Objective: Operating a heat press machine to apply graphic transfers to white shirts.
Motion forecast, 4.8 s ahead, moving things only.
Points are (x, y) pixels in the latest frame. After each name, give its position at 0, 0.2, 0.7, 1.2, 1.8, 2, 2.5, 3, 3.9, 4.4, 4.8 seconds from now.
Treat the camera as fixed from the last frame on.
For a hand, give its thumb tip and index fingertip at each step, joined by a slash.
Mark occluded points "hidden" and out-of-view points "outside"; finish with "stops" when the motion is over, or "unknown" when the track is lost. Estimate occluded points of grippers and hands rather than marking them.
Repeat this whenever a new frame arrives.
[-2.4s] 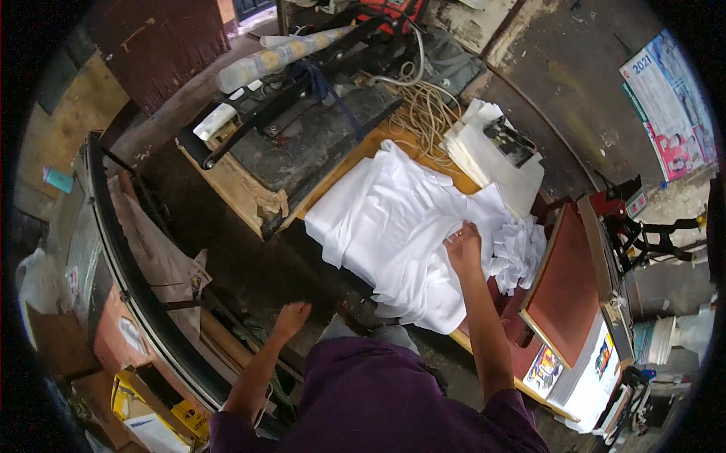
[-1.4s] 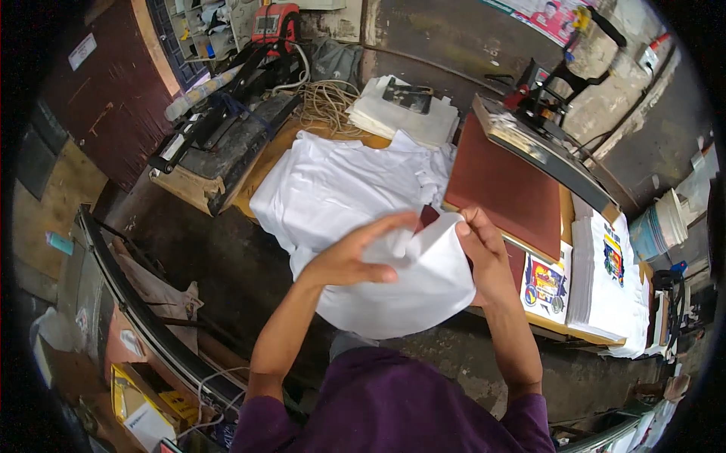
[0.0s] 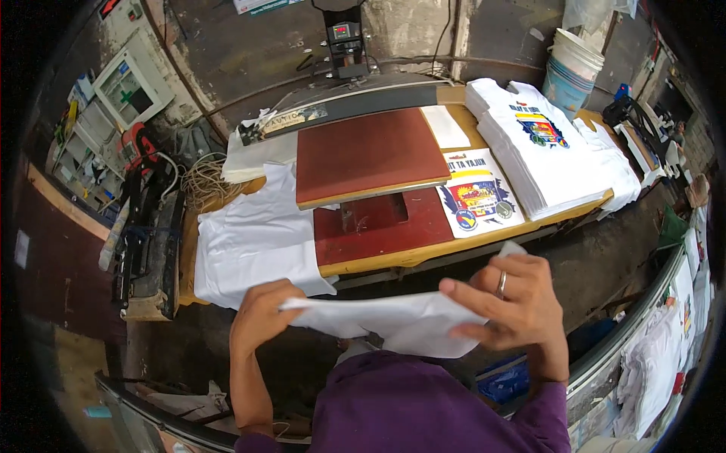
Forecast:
plain white shirt: (391, 322) (393, 295) (395, 244) (365, 205) (370, 214) (365, 200) (379, 213) (387, 226) (354, 195) (370, 199) (371, 204)
left hand: (301, 309)/(299, 303) (263, 291)/(265, 279) (250, 276)/(263, 252) (278, 219)/(281, 215) (249, 209)/(248, 197) (259, 209)/(257, 194) (287, 236)/(287, 224) (270, 254)/(254, 220) (178, 154)/(189, 143) unknown
right hand: (467, 319)/(453, 280) (514, 260)/(504, 234) (514, 179)/(512, 165) (461, 177)/(457, 178) (484, 145)/(481, 143) (479, 151)/(477, 147) (465, 193)/(463, 189) (503, 209)/(498, 172) (455, 122)/(447, 106) (449, 132)/(445, 121) (447, 139)/(444, 130)

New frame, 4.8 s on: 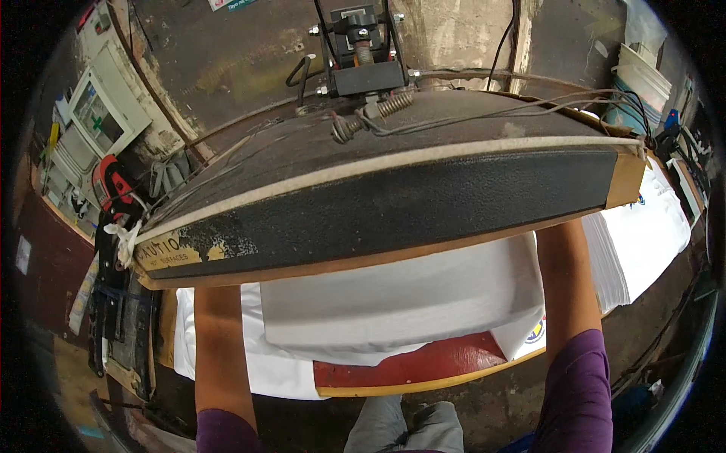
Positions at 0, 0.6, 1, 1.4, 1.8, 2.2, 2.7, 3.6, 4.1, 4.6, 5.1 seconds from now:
plain white shirt: (399, 304) (402, 308) (398, 305) (402, 302) (413, 300) (400, 341) stops
graphic transfer sheet: (535, 331) (535, 331) (535, 331) (535, 331) (535, 331) (535, 331) (624, 333) hidden (432, 384) (392, 249) (426, 266)
right hand: (518, 203)/(512, 186) (515, 235)/(511, 222) (509, 238)/(502, 226) (553, 233)/(552, 203) (543, 241)/(535, 207) (536, 359)/(540, 324) (606, 335)/(603, 332) unknown

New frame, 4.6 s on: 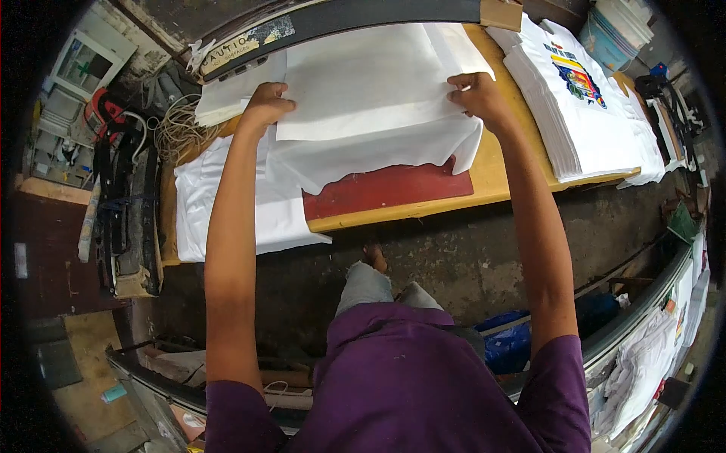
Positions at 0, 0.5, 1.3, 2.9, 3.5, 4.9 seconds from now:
graphic transfer sheet: (365, 82) (390, 90) (370, 83) (364, 84) (364, 84) hidden
black heat press upper platen with handle: (346, 16) (346, 16) (346, 16) (346, 16) (346, 16) (387, 43)
left hand: (296, 105)/(285, 87) (371, 85)/(369, 66) (288, 155)/(288, 134) (307, 170)/(300, 137) (234, 177)/(223, 158) (377, 51)/(380, 29)
right hand: (450, 100)/(448, 89) (417, 113)/(422, 100) (447, 123)/(455, 101) (454, 139)/(458, 110) unknown

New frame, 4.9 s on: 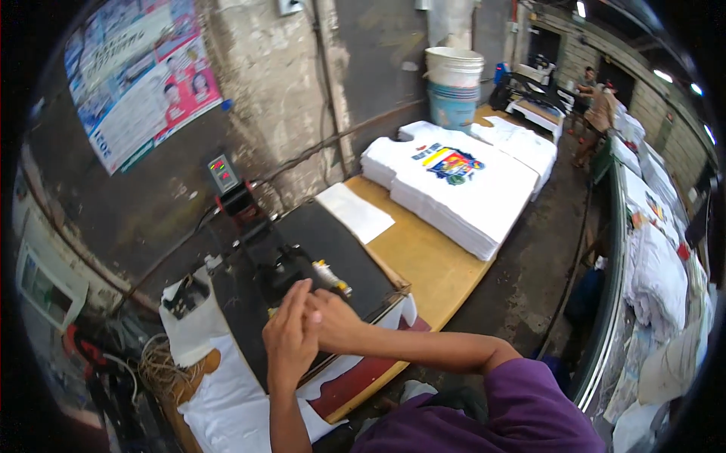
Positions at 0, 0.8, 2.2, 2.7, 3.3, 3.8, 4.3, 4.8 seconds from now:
black heat press upper platen with handle: (309, 277) (319, 271) (305, 282) (298, 299) (296, 304) (290, 309) (301, 295) (304, 293)
left hand: (316, 311)/(304, 284) (296, 295)/(281, 295) (281, 289)/(273, 302) (303, 291)/(296, 301) (309, 285)/(302, 297) (308, 283)/(301, 295) (300, 290)/(293, 301) (298, 289)/(292, 301)
right hand: (302, 330)/(301, 321) (582, 346)/(596, 331) (591, 357)/(606, 338) (587, 343)/(605, 331) (588, 341)/(602, 328) (579, 347)/(597, 330) (588, 345)/(605, 331) (589, 345)/(601, 337)

